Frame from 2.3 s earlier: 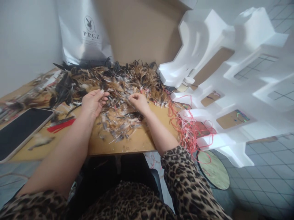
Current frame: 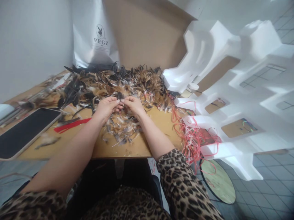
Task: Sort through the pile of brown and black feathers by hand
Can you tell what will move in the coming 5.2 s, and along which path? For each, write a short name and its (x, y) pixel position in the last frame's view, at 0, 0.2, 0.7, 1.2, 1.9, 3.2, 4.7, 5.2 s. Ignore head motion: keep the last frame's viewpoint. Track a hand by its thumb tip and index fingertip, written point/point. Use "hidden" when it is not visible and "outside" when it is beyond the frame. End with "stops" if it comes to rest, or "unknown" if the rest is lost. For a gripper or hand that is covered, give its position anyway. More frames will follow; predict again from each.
left hand: (120, 101)/(119, 101) (121, 101)/(120, 101) (120, 102)/(119, 101) (123, 105)/(123, 105) (124, 107)/(123, 107) (120, 103)/(120, 103) (123, 103)/(122, 104) (124, 105)/(122, 105)
right hand: (121, 99)/(124, 101) (123, 97)/(126, 100) (123, 98)/(129, 102) (121, 100)/(126, 104) (121, 101)/(124, 102) (130, 109)/(131, 110) unknown

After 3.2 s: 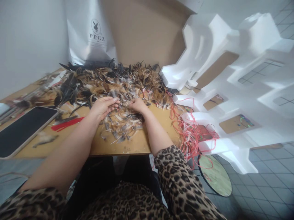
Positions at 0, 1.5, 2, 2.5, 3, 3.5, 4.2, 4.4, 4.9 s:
bunch of tan and grey feathers: (114, 92) (117, 92) (119, 93) (118, 93) (119, 93) (120, 94) (121, 94) (121, 93) (110, 90)
left hand: (117, 100)/(117, 100) (120, 101)/(120, 102) (121, 102)/(120, 103) (121, 102)/(119, 103) (121, 103)/(120, 103) (122, 105)/(122, 105) (123, 104)/(122, 106) (124, 105)/(122, 106) (114, 96)/(114, 98)

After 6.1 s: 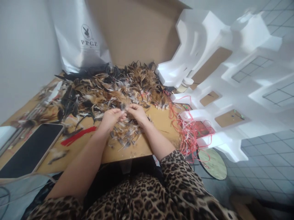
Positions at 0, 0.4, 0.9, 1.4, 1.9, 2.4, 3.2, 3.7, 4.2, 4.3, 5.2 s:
bunch of tan and grey feathers: (122, 103) (121, 101) (107, 100) (116, 103) (120, 105) (113, 102) (120, 105) (120, 105) (101, 100) stops
left hand: (126, 112)/(124, 113) (122, 110)/(122, 112) (113, 106)/(112, 108) (119, 111)/(119, 113) (123, 114)/(123, 115) (116, 109)/(115, 112) (123, 114)/(123, 115) (124, 115)/(123, 117) (109, 106)/(109, 108) stops
right hand: (126, 108)/(127, 110) (125, 110)/(126, 111) (126, 118)/(125, 118) (125, 110)/(127, 111) (123, 112)/(124, 112) (126, 118)/(125, 117) (123, 112)/(124, 113) (123, 112)/(125, 113) (123, 115)/(123, 115) (122, 118)/(123, 117) (137, 111)/(136, 111)

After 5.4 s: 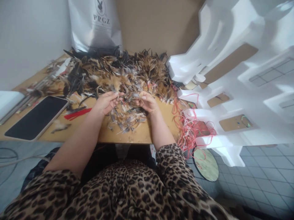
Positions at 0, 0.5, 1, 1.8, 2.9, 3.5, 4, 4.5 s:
bunch of tan and grey feathers: (113, 84) (121, 85) (124, 87) (124, 88) (121, 87) (123, 87) (123, 87) (120, 86)
left hand: (118, 94)/(119, 94) (122, 97)/(123, 96) (124, 99)/(123, 99) (125, 99)/(125, 99) (124, 98)/(121, 98) (125, 99)/(124, 100) (125, 99)/(125, 100) (123, 97)/(123, 98)
right hand: (142, 97)/(141, 97) (131, 104)/(131, 105) (129, 103)/(130, 103) (129, 96)/(132, 97) (129, 97)/(130, 98) (130, 95)/(128, 96) (131, 94)/(133, 95) (136, 95)/(137, 95)

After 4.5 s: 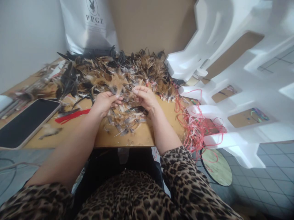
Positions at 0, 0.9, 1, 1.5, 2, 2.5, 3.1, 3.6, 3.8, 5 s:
bunch of tan and grey feathers: (116, 84) (118, 85) (119, 85) (119, 86) (117, 85) (120, 85) (119, 85) (102, 80) (102, 80) (119, 86)
left hand: (120, 96)/(120, 98) (122, 97)/(121, 99) (123, 98)/(122, 99) (121, 98)/(119, 99) (121, 96)/(118, 97) (123, 97)/(123, 98) (121, 98)/(121, 98) (113, 90)/(112, 91) (113, 90)/(112, 91) (121, 100)/(120, 101)
right hand: (133, 91)/(134, 92) (126, 97)/(126, 99) (126, 97)/(126, 99) (127, 95)/(126, 93) (121, 95)/(123, 94) (123, 94)/(125, 96) (123, 95)/(125, 96) (120, 106)/(122, 106) (123, 104)/(123, 105) (133, 90)/(133, 91)

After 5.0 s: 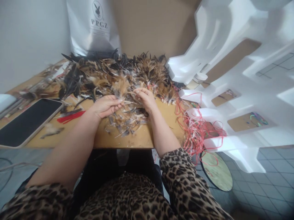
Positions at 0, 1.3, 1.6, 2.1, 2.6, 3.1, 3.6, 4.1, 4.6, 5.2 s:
bunch of tan and grey feathers: (121, 87) (123, 88) (123, 88) (116, 84) (88, 76) (86, 77) (93, 78) (108, 82) stops
left hand: (123, 101)/(122, 102) (124, 102)/(124, 102) (125, 102)/(124, 103) (119, 95)/(118, 96) (99, 83)/(99, 83) (98, 81)/(97, 83) (104, 84)/(103, 86) (117, 93)/(116, 93) stops
right hand: (135, 92)/(134, 93) (125, 97)/(127, 98) (125, 96)/(128, 98) (125, 96)/(126, 97) (123, 103)/(122, 103) (121, 99)/(122, 100) (130, 97)/(130, 99) (125, 103)/(127, 104) (127, 103)/(127, 103) (128, 101)/(126, 101)

